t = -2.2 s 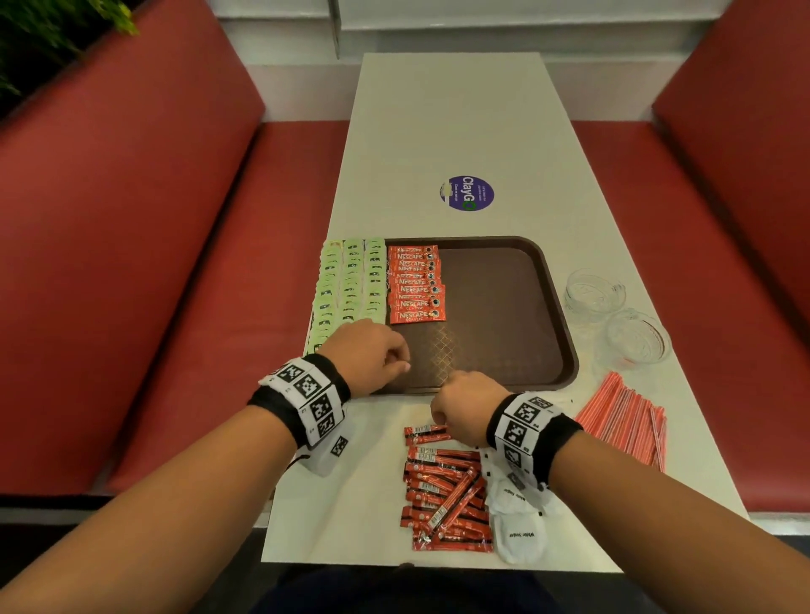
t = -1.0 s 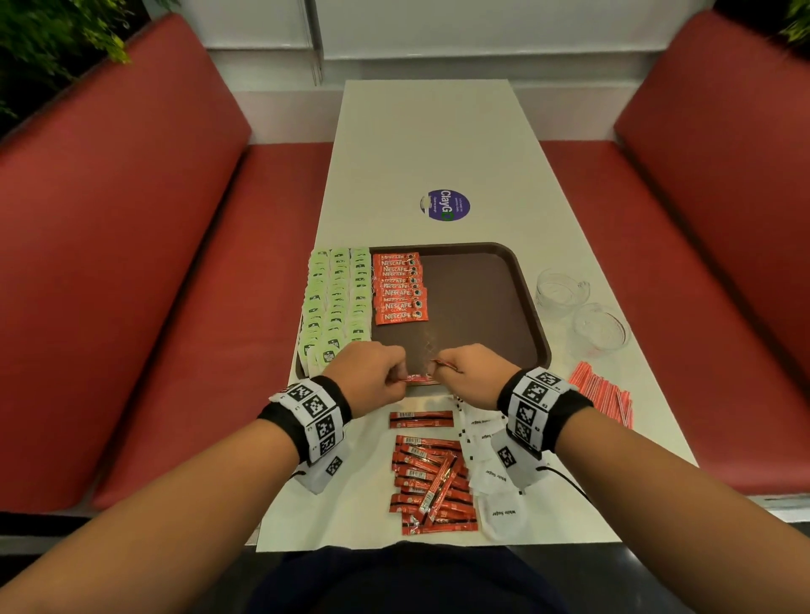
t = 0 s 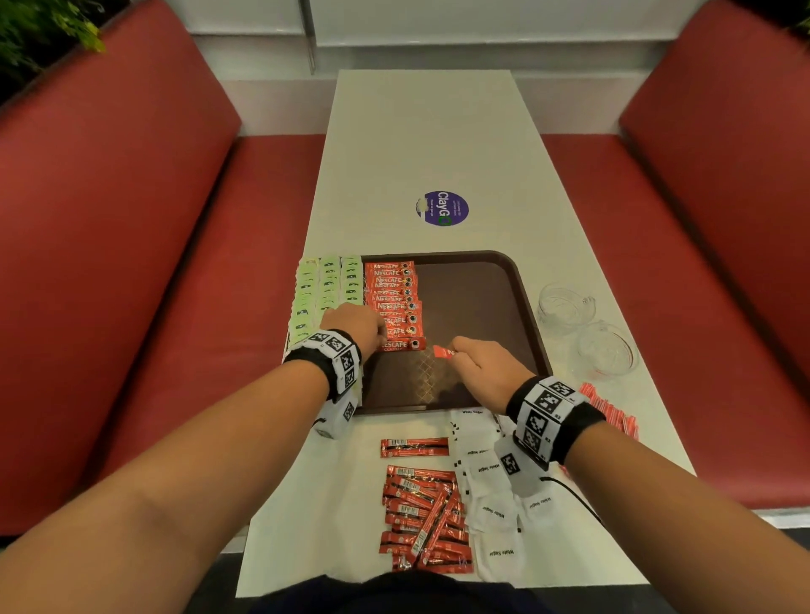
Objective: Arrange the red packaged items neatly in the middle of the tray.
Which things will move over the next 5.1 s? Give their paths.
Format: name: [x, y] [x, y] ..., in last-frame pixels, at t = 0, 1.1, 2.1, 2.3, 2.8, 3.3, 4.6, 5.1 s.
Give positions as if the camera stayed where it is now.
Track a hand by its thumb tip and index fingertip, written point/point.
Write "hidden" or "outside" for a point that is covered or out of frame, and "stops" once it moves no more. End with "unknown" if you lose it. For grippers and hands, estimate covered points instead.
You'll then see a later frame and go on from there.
red Nescafe sachet: [445, 353] [408, 344] [399, 353] [399, 353] [399, 353] [399, 353] hidden hidden
red Nescafe sachet: [415, 447] [415, 447] [415, 447] [405, 448] [433, 407] [446, 402] [441, 355] [435, 357]
red Nescafe sachet: [421, 473] [421, 473] [421, 473] [421, 473] [424, 477] [422, 460] [402, 359] [401, 359]
red Nescafe sachet: hidden hidden hidden hidden hidden [420, 469] [408, 436] [408, 436]
left hand: [384, 335]/[381, 338] [387, 339]/[387, 340] [397, 350]/[391, 341] [397, 350]/[390, 347] [416, 474]/[417, 462] [402, 468]/[400, 462] [393, 358]/[388, 349] [419, 331]/[411, 337]
right hand: [452, 351]/[463, 372] [431, 367]/[434, 336] [421, 442]/[426, 433] [425, 436]/[429, 439] [440, 415]/[454, 416] [450, 412]/[443, 410] [452, 351]/[459, 372] [448, 363]/[438, 366]

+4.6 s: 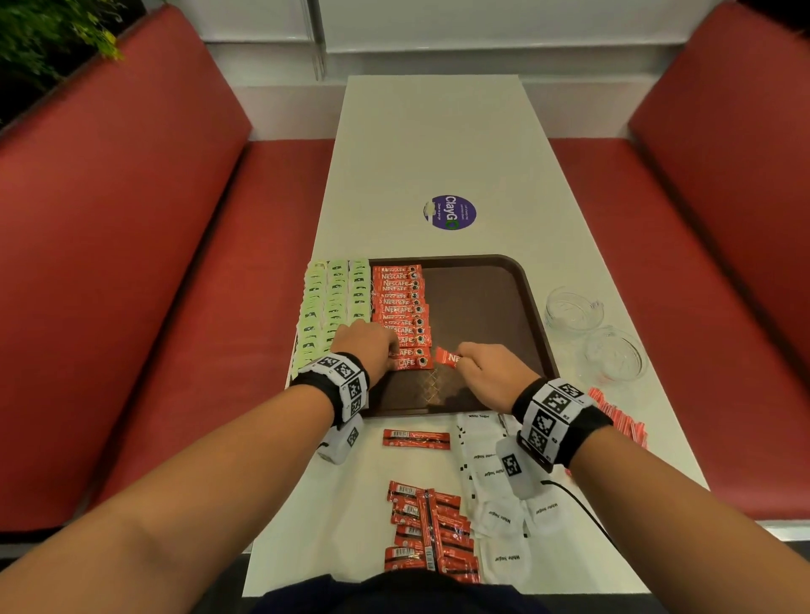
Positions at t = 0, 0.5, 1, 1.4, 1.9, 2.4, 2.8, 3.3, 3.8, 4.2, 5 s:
red Nescafe sachet: [448, 358] [442, 361] [409, 373] [407, 376] [407, 376] [407, 376] [407, 376] [407, 376] hidden hidden hidden
red Nescafe sachet: [416, 439] [416, 439] [416, 439] [416, 439] [411, 439] [437, 396] [440, 400] [444, 405] [435, 377] [443, 368] [450, 358]
red Nescafe sachet: [427, 530] [427, 530] [427, 530] [427, 530] [427, 530] [427, 530] [423, 532] [425, 437] [411, 392] [409, 383] [421, 373]
left hand: [400, 361]/[395, 352] [426, 334]/[418, 340] [393, 368]/[390, 366] [402, 373]/[397, 363] [404, 365]/[399, 364] [427, 500]/[438, 489] [415, 518]/[432, 506] [407, 430]/[406, 426] [401, 387]/[402, 378] [396, 377]/[395, 373] [413, 378]/[404, 378]
right hand: [459, 355]/[465, 375] [455, 367]/[444, 369] [432, 406]/[440, 399] [417, 441]/[423, 423] [430, 434]/[432, 436] [449, 407]/[443, 398] [444, 404]/[444, 410] [434, 413]/[449, 426] [425, 388]/[425, 391] [452, 364]/[455, 387] [455, 372]/[454, 369]

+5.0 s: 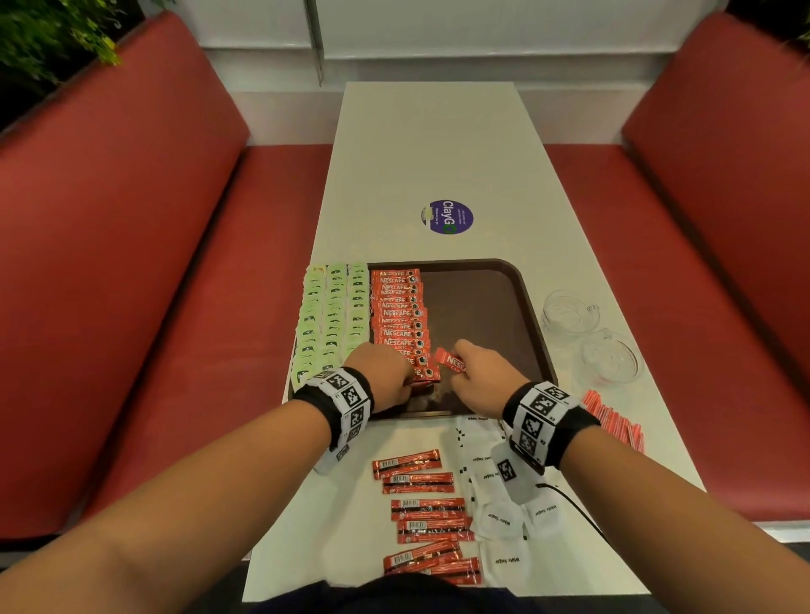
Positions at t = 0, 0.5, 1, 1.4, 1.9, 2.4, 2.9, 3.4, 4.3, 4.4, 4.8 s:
red Nescafe sachet: [449, 361] [431, 351] [434, 365] [432, 375] [422, 367] [406, 389] [404, 402] stops
red Nescafe sachet: [406, 463] [406, 463] [406, 463] [406, 463] [406, 463] [406, 463] [406, 463] [396, 430] [399, 439] [400, 436] [422, 398]
left hand: [412, 382]/[403, 381] [411, 346]/[427, 336] [406, 374]/[408, 371] [409, 383]/[405, 371] [422, 352]/[419, 359] [395, 388]/[390, 389] [396, 382]/[388, 385] [386, 420]/[382, 421] [385, 437]/[372, 436] [389, 428]/[378, 429] [400, 473]/[397, 449]
right hand: [454, 375]/[453, 372] [413, 376]/[425, 360] [456, 375]/[446, 375] [451, 388]/[439, 387] [433, 380]/[430, 372] [426, 417]/[426, 409] [420, 477]/[414, 445] [417, 460]/[422, 443] [415, 443]/[423, 443] [410, 435]/[420, 437] [440, 407]/[433, 400]

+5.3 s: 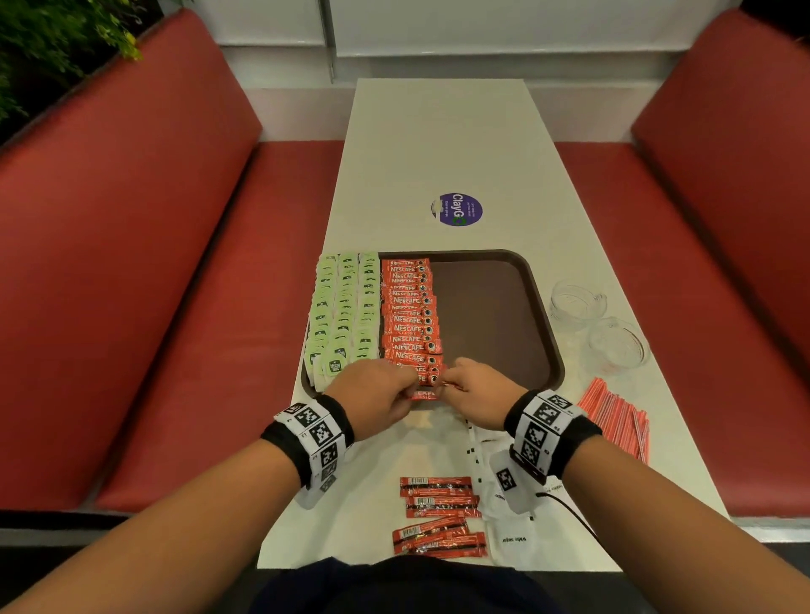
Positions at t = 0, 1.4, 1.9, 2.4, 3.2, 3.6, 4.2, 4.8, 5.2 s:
red Nescafe sachet: [437, 381] [440, 360] [421, 385] [416, 385] [416, 385] [416, 385] hidden hidden hidden
red Nescafe sachet: [421, 394] [426, 375] hidden hidden hidden hidden hidden hidden hidden
red Nescafe sachet: [435, 486] [435, 486] [435, 486] [435, 486] [425, 468] [415, 444] [418, 399] [445, 373] [431, 365]
red Nescafe sachet: [442, 506] [442, 506] [442, 506] [442, 506] [428, 482] [414, 456] [429, 430] [433, 410] [418, 384]
red Nescafe sachet: [430, 532] [430, 532] [430, 532] [430, 532] [416, 494] [402, 469] [400, 455] stops
red Nescafe sachet: [448, 547] [448, 547] [448, 547] [448, 547] [430, 509] [421, 474] [419, 467] stops
left hand: [409, 397]/[406, 394] [438, 362]/[434, 356] [408, 381]/[403, 374] [415, 378]/[403, 368] [419, 482]/[416, 455] [398, 446]/[402, 432] [408, 413]/[401, 405] [414, 410]/[414, 406] [408, 378]/[409, 373]
right hand: [438, 388]/[441, 398] [445, 369]/[443, 369] [451, 386]/[452, 378] [439, 471]/[440, 433] [434, 513]/[447, 469] [424, 468]/[431, 436] [439, 402]/[424, 401] [452, 379]/[448, 387] [436, 375]/[430, 372]

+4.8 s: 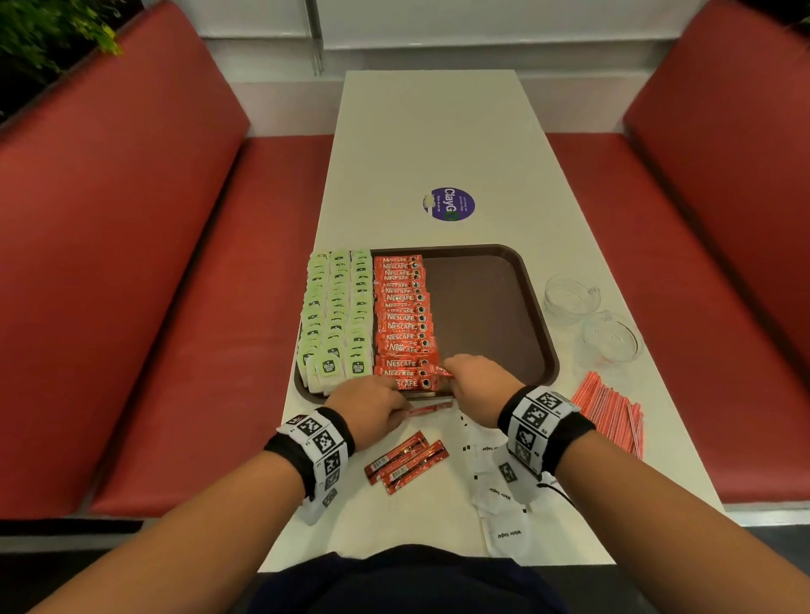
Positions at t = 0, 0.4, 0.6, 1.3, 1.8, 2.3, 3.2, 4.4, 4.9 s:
red Nescafe sachet: [439, 371] [425, 364] [432, 351] [437, 363] [413, 352] [411, 355] hidden hidden hidden
red Nescafe sachet: [428, 409] [413, 383] [409, 382] [412, 384] [412, 384] [412, 384] [412, 384] hidden hidden
red Nescafe sachet: [396, 457] [396, 457] [396, 457] [396, 457] [396, 457] [396, 457] [385, 443] [413, 382] [411, 384]
red Nescafe sachet: [415, 467] [415, 467] [415, 467] [415, 467] [415, 467] [415, 467] [396, 441] [439, 349] [425, 356]
left hand: [409, 409]/[409, 405] [402, 377]/[403, 372] [398, 372]/[397, 368] [414, 373]/[408, 359] [394, 366]/[393, 367] [399, 377]/[392, 367] [367, 443]/[362, 441] [409, 373]/[404, 370] [414, 344]/[413, 351]
right hand: [446, 377]/[443, 385] [430, 374]/[424, 370] [431, 356]/[439, 363] [448, 362]/[441, 362] [448, 357]/[441, 344] [437, 361]/[437, 344] [424, 437]/[416, 441] [452, 352]/[456, 357] [436, 365]/[430, 355]

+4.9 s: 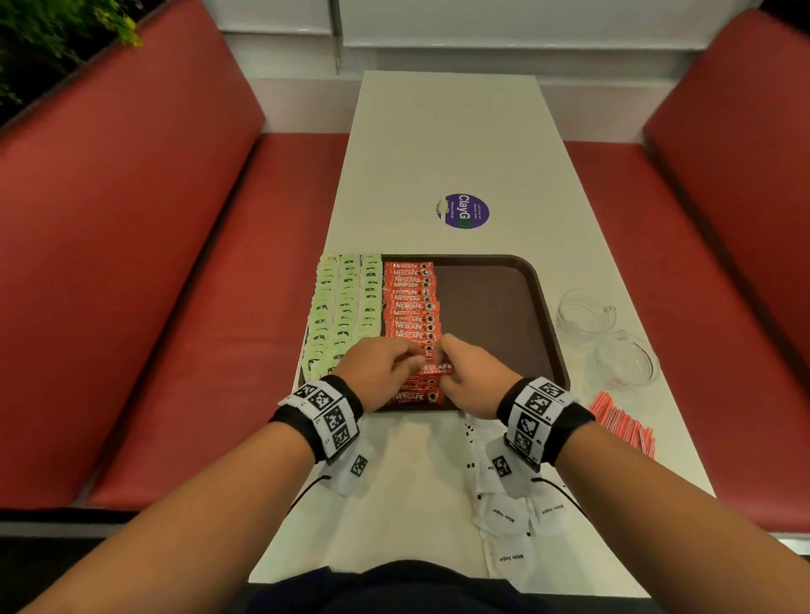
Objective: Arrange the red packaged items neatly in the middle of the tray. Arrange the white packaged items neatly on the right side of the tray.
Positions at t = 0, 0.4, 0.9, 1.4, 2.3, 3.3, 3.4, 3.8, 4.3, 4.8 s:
red Nescafe sachet: [433, 368] [419, 375] [419, 379] hidden hidden hidden hidden hidden hidden hidden
bunch of white sugar packets: [485, 428] [485, 428] [485, 428] [485, 428] [498, 439] [507, 321] [522, 318] [532, 310] [527, 295] [534, 301]
white sugar packet: hidden hidden hidden hidden hidden [497, 331] [510, 333] [509, 326] [492, 308] [456, 267]
left hand: [422, 356]/[421, 362] [402, 379]/[402, 382] [402, 388]/[398, 377] [487, 428]/[473, 412] [487, 460]/[486, 439] [496, 333]/[489, 305] [504, 337]/[508, 308] [510, 317]/[507, 313] [483, 303]/[483, 302] [452, 264]/[447, 259]
right hand: [444, 378]/[438, 369] [467, 384]/[459, 380] [448, 394]/[441, 376] [511, 391]/[493, 383] [515, 449]/[503, 415] [505, 339]/[501, 310] [524, 336]/[512, 312] [521, 331]/[523, 312] [521, 302]/[519, 298] [533, 293]/[524, 288]

